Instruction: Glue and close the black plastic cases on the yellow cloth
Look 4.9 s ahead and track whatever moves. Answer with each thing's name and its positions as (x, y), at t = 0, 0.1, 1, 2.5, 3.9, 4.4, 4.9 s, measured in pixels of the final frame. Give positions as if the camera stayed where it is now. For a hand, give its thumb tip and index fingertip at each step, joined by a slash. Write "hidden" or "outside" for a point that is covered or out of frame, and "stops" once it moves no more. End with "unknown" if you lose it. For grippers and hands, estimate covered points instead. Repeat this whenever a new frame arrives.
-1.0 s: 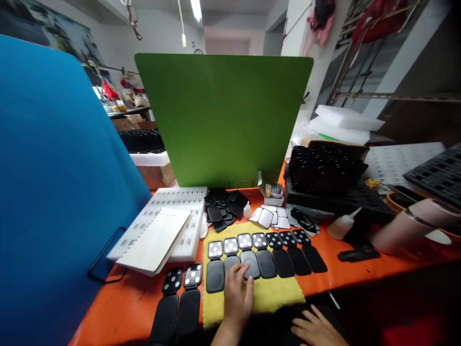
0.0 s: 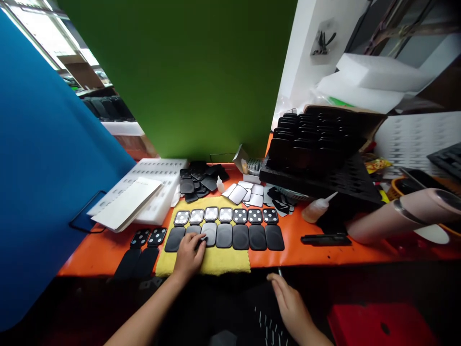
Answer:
small white glue bottle: (220, 185) (220, 185) (220, 185) (226, 241) (221, 234) (226, 226) (218, 228)
left hand: (204, 241)/(206, 235) (204, 242)/(206, 235) (212, 246)/(216, 241) (212, 241)/(215, 233) (205, 238)/(204, 226) (200, 229)/(200, 221) (186, 237)/(191, 234)
right hand: (273, 283)/(267, 281) (271, 270)/(265, 263) (315, 232)/(314, 230) (223, 239)/(218, 240) (218, 237)/(219, 229) (223, 232)/(228, 224) (217, 238)/(222, 229)

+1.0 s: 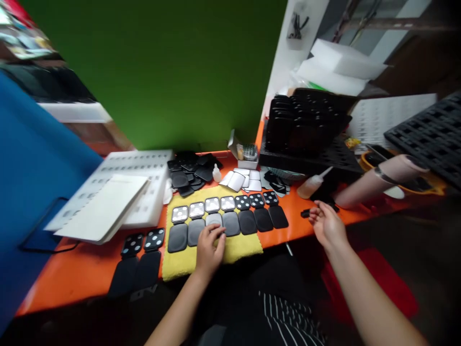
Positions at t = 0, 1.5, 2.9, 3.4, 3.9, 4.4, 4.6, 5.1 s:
small white glue bottle: (217, 174) (236, 227) (232, 221) (235, 212) (227, 215) (217, 227) (222, 223) (238, 212)
left hand: (223, 235)/(226, 229) (232, 228)/(232, 220) (226, 226)/(223, 214) (221, 217)/(218, 208) (208, 228)/(213, 224) (188, 251)/(191, 247) (157, 241)/(160, 238) (138, 326)/(133, 341)
right hand: (317, 203)/(315, 202) (238, 225)/(231, 227) (236, 223)/(235, 215) (241, 217)/(244, 208) (237, 224)/(238, 214) (225, 240)/(224, 227) (231, 232)/(228, 222) (240, 221)/(237, 216)

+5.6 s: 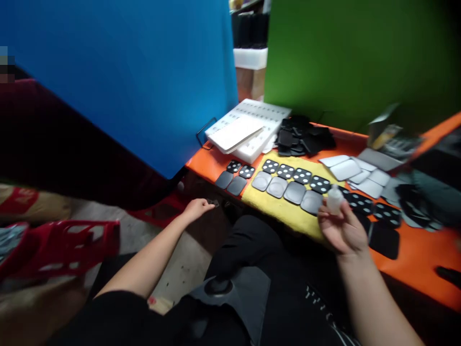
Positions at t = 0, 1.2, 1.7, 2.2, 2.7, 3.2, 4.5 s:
small white glue bottle: (334, 200) (389, 213) (450, 220) (448, 218) (443, 217) stops
left hand: (214, 206)/(210, 211) (373, 217)/(385, 201) (376, 261)/(396, 244) stops
right hand: (344, 201)/(338, 196) (415, 211)/(391, 207) (454, 209)/(434, 214) (446, 208)/(431, 213) (440, 206)/(431, 213) (437, 206)/(430, 211) (431, 208)/(428, 214)

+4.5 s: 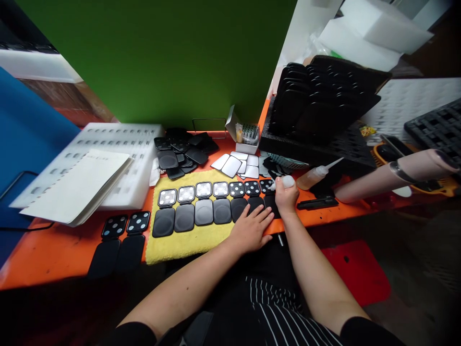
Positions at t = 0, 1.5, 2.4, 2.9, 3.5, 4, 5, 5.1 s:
small white glue bottle: (286, 182) (272, 177) (256, 179) (254, 177) (251, 174) (231, 179) (223, 176) (217, 178)
right hand: (279, 178)/(281, 180) (265, 173)/(267, 176) (250, 175)/(251, 178) (246, 174)/(249, 177) (242, 171)/(246, 173) (223, 178)/(229, 181) (216, 175)/(220, 179) (209, 177)/(215, 181)

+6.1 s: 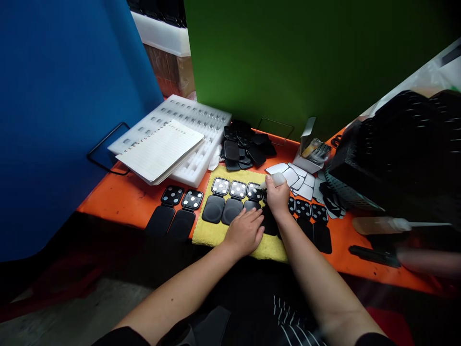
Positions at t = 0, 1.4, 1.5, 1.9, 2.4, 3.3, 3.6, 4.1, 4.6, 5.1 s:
small white glue bottle: (276, 180) (252, 176) (244, 176) (234, 175) (234, 171) (200, 190) (205, 187) (203, 186) (222, 187) (237, 195)
open black hinged plastic case: (165, 210) (165, 210) (165, 210) (165, 210) (165, 210) (165, 210) (165, 210) (165, 210) (166, 211) (163, 240)
left hand: (264, 229)/(267, 218) (241, 219)/(245, 209) (236, 216)/(240, 208) (233, 215)/(239, 210) (233, 215)/(238, 211) (193, 224)/(199, 222) (193, 224)/(198, 223) (191, 224)/(198, 223) (168, 216)/(154, 199) (166, 238)/(172, 233)
right hand: (269, 177)/(270, 181) (245, 173)/(245, 178) (237, 173)/(239, 177) (226, 175)/(231, 178) (226, 170)/(231, 174) (189, 191)/(197, 195) (194, 187)/(201, 188) (194, 186)/(202, 189) (223, 179)/(224, 185) (242, 186)/(239, 193)

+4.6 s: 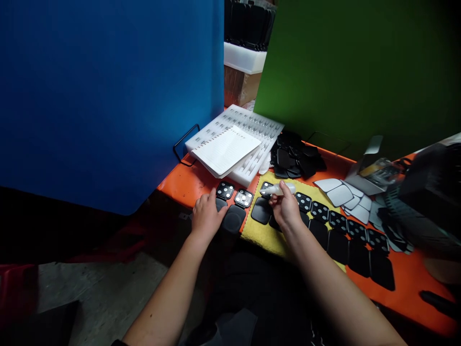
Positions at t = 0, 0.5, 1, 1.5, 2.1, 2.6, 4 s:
small white glue bottle: (279, 189) (295, 199) (309, 231) (302, 234) (304, 243) (341, 247) outside
open black hinged plastic case: (220, 202) (221, 225) (273, 262) (273, 262) (272, 261) (271, 261) (314, 267)
left hand: (225, 206)/(215, 189) (231, 224)/(231, 221) (280, 263)/(282, 261) (281, 264)/(284, 264) (281, 264)/(285, 261) (282, 263)/(282, 260) (340, 276)/(330, 269)
right hand: (283, 181)/(280, 187) (303, 191)/(296, 198) (301, 225)/(298, 227) (290, 231)/(290, 230) (293, 238)/(291, 236) (337, 240)/(326, 241) outside

